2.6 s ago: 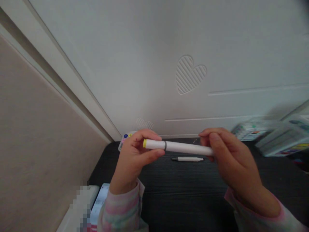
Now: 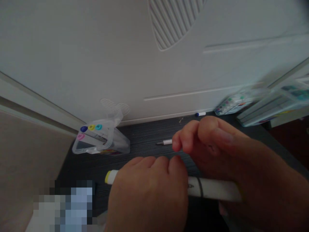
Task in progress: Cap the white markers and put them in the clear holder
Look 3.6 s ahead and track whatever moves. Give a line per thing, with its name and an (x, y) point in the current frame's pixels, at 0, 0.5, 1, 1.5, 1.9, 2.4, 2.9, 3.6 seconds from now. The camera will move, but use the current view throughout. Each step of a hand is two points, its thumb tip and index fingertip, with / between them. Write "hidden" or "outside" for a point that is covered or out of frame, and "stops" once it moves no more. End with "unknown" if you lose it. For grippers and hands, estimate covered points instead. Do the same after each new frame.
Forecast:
white marker with yellow ends: (174, 185) (176, 185) (180, 164) (180, 164) (181, 165) (183, 164) (185, 167) (180, 169)
left hand: (167, 173)/(174, 180) (171, 173)/(175, 179) (177, 169)/(180, 175) (181, 167)/(178, 162) (187, 174)/(182, 166) (183, 168)/(181, 161) (191, 171)/(184, 162) (207, 177)/(172, 176)
right hand: (202, 132)/(203, 160) (202, 128)/(208, 151) (217, 113)/(216, 130) (210, 114)/(211, 130) (212, 113)/(211, 129) (224, 109)/(224, 131) (216, 109)/(220, 128) (217, 114)/(216, 136)

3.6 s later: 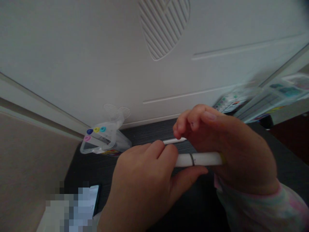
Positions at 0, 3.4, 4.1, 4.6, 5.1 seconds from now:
white marker with yellow ends: (173, 160) (200, 166) (190, 169) (184, 170) (189, 163)
left hand: (198, 168)/(168, 169) (189, 165)/(191, 174) (179, 164)/(184, 173) (178, 162)/(180, 165) (188, 158)/(184, 166)

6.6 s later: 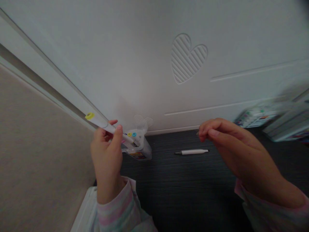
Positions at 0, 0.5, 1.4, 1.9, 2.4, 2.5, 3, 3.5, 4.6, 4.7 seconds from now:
white marker with yellow ends: (112, 130) (125, 137) (133, 143) (137, 147) stops
white marker with grey nib: (192, 152) (192, 152) (192, 152) (192, 152) (192, 152) (192, 152) (192, 152) (189, 149) (177, 149) (176, 148)
white cap with dark blue end: (219, 126) (219, 126) (219, 126) (219, 126) (219, 126) (219, 126) (219, 126) (219, 126) (211, 126) (204, 129)
left hand: (121, 126)/(118, 121) (129, 136)/(124, 138) (125, 140)/(126, 142) (117, 136)/(119, 141) (165, 147)/(162, 148) (178, 149)/(174, 151) (194, 149)/(195, 148) (195, 154)/(197, 147) (182, 153)/(186, 150) (182, 152)/(186, 149)
right hand: (206, 132)/(203, 136) (205, 132)/(200, 136) (207, 127)/(205, 131) (226, 126)/(222, 132) (199, 153)/(195, 145) (196, 157)/(190, 146) (203, 143)/(200, 137) (210, 134)/(213, 126) (207, 125)/(207, 122) (203, 128)/(202, 125)

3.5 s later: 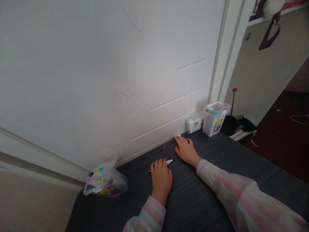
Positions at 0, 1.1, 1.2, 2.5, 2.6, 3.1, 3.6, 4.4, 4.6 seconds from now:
white marker with grey nib: (161, 166) (150, 170) (149, 169) (150, 169) (150, 169) (150, 169) (150, 168) (152, 166) (152, 165)
white cap with dark blue end: (178, 136) (173, 139) (169, 143) (164, 159) (163, 160) (162, 162) (161, 163) (163, 165) (162, 166)
left hand: (165, 169)/(167, 162) (154, 173)/(157, 168) (154, 172)/(157, 167) (153, 170)/(155, 165) (153, 170)/(155, 165) (154, 170)/(156, 165) (154, 170)/(156, 165) (152, 170)/(155, 163) (153, 170)/(155, 162)
right hand: (174, 146)/(174, 139) (169, 140)/(169, 137) (167, 143)/(167, 140) (163, 161)/(163, 158) (163, 162)/(163, 159) (163, 163)/(162, 161) (162, 164)/(161, 162) (162, 168)/(160, 165) (161, 170)/(158, 166)

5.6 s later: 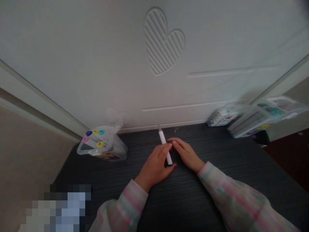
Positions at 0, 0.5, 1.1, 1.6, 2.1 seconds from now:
white marker with grey nib: (165, 145) (177, 145) (175, 146) (175, 145) (151, 140)
white cap with dark blue end: (169, 160) (174, 161) (164, 155) (163, 155) (144, 154)
left hand: (174, 165)/(173, 146) (174, 163)/(179, 152) (171, 155)/(171, 153) (171, 154)/(171, 154) (142, 144)/(146, 147)
right hand: (172, 142)/(166, 142) (174, 138)/(175, 146) (173, 141)/(175, 148) (174, 140)/(174, 147) (149, 126)/(145, 130)

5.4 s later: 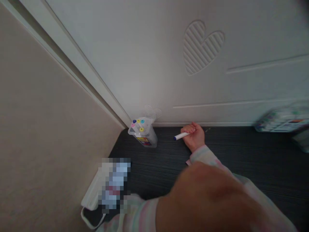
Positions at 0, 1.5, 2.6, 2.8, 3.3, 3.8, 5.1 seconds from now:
white cap with dark blue end: (178, 137) (184, 146) (185, 147) (185, 147) (185, 147) (185, 147) (182, 143)
left hand: (199, 180)/(196, 180) (183, 151)/(181, 153) (185, 152)/(181, 155) (185, 152)/(181, 155) (185, 152)/(180, 154) (185, 152)/(179, 154) (182, 149)/(179, 151)
right hand: (194, 119)/(189, 119) (187, 122)/(193, 129) stops

